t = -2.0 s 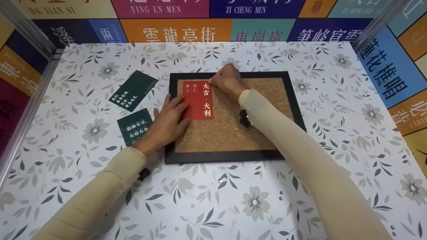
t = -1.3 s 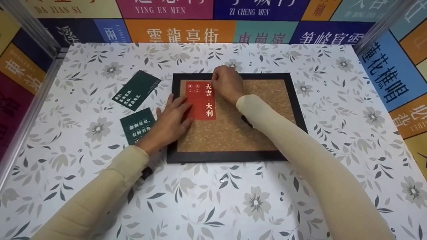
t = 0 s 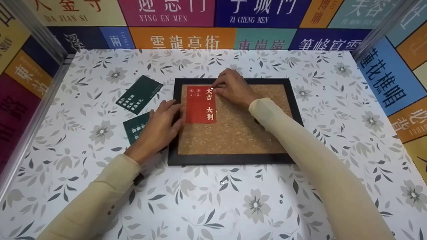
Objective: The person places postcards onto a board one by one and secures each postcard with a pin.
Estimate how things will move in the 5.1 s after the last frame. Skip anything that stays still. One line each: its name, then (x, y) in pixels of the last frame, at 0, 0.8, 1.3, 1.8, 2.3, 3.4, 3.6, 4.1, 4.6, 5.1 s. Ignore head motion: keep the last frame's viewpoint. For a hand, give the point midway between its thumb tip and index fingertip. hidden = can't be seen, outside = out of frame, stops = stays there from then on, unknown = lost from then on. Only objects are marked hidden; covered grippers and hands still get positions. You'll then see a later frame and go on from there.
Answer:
dark green postcard with four lines of text: (139, 95) (139, 95) (139, 95) (140, 95) (140, 94) (134, 93) (134, 93) (134, 94) (133, 92) (131, 90)
left hand: (187, 109) (151, 109) (141, 103) (140, 98) (138, 98) (128, 95) (126, 94) (125, 93) (123, 90) (123, 88)

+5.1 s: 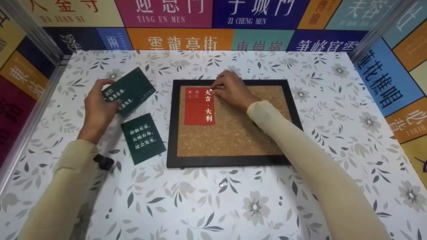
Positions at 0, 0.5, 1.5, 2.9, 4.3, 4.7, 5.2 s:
dark green postcard with four lines of text: (129, 91) (133, 88) (161, 96) (203, 126) (220, 138) stops
left hand: (120, 89) (125, 86) (153, 92) (195, 119) (213, 128) stops

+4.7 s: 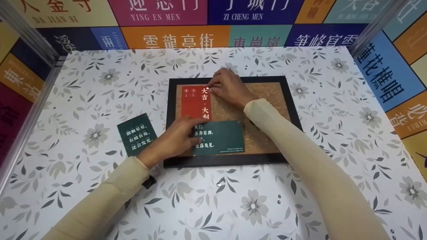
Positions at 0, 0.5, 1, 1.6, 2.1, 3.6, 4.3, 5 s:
left hand: (209, 127) (210, 128) (210, 129) (211, 131) (208, 131) (205, 140) stops
right hand: (212, 86) (212, 87) (212, 87) (212, 87) (212, 86) (213, 87) (213, 86) (214, 97)

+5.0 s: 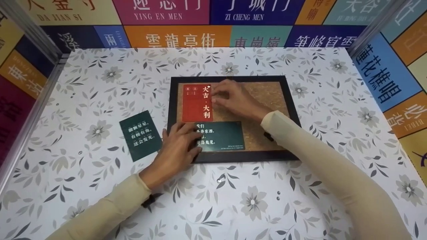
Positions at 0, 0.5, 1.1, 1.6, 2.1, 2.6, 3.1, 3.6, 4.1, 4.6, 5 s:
small metal pushpin: (222, 176) (222, 176) (222, 176) (222, 176) (222, 176) (222, 176) (222, 176) (223, 176) (224, 174) (225, 165) (229, 156)
right hand: (215, 96) (216, 110) (218, 131) (220, 148) (221, 162) (224, 173) (227, 176) (228, 176) (230, 173) (228, 163) (233, 153)

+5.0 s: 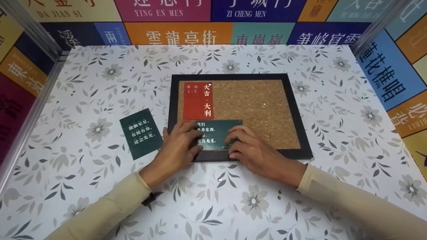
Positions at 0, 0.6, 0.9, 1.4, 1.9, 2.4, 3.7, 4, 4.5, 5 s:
small metal pushpin: (230, 155) (235, 144) (236, 140) (241, 128) (241, 124) stops
right hand: (234, 152) (239, 141) (241, 138) (245, 127) (246, 124) (245, 121) stops

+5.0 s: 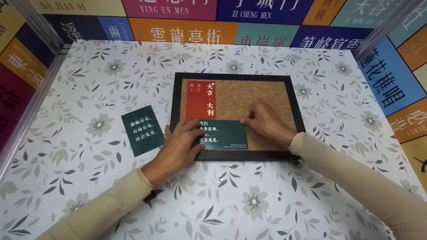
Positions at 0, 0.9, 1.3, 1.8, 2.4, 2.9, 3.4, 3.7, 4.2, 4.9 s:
left hand: (209, 136) (210, 135) (209, 136) (207, 135) (189, 125) (172, 121) (161, 118) (155, 118) (144, 116) (142, 120)

